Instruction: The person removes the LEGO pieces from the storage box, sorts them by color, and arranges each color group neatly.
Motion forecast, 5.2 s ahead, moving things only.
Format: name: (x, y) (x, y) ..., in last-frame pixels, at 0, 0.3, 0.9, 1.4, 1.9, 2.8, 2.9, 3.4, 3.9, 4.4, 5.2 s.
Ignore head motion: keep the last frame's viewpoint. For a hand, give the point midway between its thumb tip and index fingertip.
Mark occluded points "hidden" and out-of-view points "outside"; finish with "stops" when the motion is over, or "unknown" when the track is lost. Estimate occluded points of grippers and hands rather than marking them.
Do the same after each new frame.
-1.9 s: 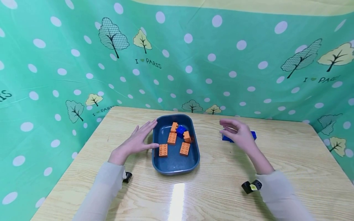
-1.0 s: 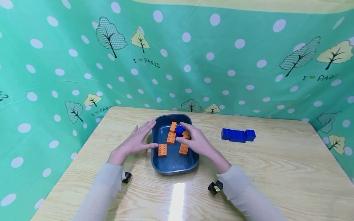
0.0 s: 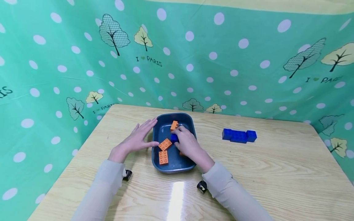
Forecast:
blue LEGO brick: (174, 138) (173, 138) (189, 119) (238, 115) (266, 129) (260, 138) stops
right hand: (170, 138) (169, 137) (190, 117) (242, 113) (269, 127) (262, 136) (262, 135) (248, 130) (210, 133) (176, 146) (163, 160)

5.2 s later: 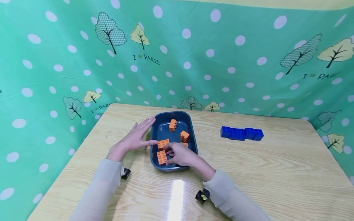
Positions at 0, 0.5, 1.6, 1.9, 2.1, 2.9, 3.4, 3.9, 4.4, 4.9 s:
orange LEGO brick: (161, 157) (162, 159) (184, 134) (204, 131) (213, 133) (218, 143) stops
right hand: (162, 158) (161, 159) (184, 135) (206, 131) (214, 133) (220, 142) (221, 142) (221, 138) (208, 135) (190, 137)

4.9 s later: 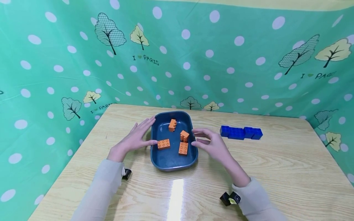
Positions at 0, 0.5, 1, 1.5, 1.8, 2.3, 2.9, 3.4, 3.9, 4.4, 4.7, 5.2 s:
orange LEGO brick: (183, 148) (183, 148) (178, 146) (173, 150) (169, 150) (169, 150) (168, 151) (164, 153) (175, 142) (217, 133) (227, 138) (226, 143)
right hand: (190, 137) (174, 141) (167, 144) (166, 148) (166, 151) (167, 152) (165, 153) (162, 150) (175, 141) (219, 132) (229, 137) (228, 143)

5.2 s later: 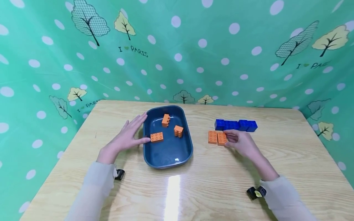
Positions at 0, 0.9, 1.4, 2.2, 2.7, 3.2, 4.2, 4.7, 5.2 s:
orange LEGO brick: (157, 137) (157, 137) (157, 137) (157, 137) (156, 140) (158, 158) (158, 156) (166, 140) (196, 122)
right hand: (223, 138) (219, 131) (191, 129) (159, 136) (156, 141) (155, 148) (158, 156) (166, 140) (197, 121)

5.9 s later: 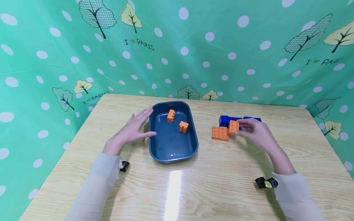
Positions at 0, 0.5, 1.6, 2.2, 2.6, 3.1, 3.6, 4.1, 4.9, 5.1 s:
orange LEGO brick: (233, 127) (234, 134) stops
orange LEGO brick: (184, 127) (184, 127) (184, 127) (184, 127) (184, 127) (184, 127) (171, 138) (165, 146) (162, 151) (163, 151)
right hand: (236, 127) (236, 135) (235, 133) (212, 124) (190, 124) (170, 125) (162, 134) (162, 143) (162, 152) (162, 152)

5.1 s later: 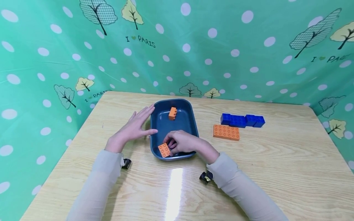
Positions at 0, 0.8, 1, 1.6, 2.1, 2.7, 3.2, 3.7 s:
orange LEGO brick: (164, 150) (176, 133) (200, 124) (242, 127) (246, 132) (244, 134) stops
right hand: (164, 150) (177, 132) (201, 124) (244, 127) (248, 131) stops

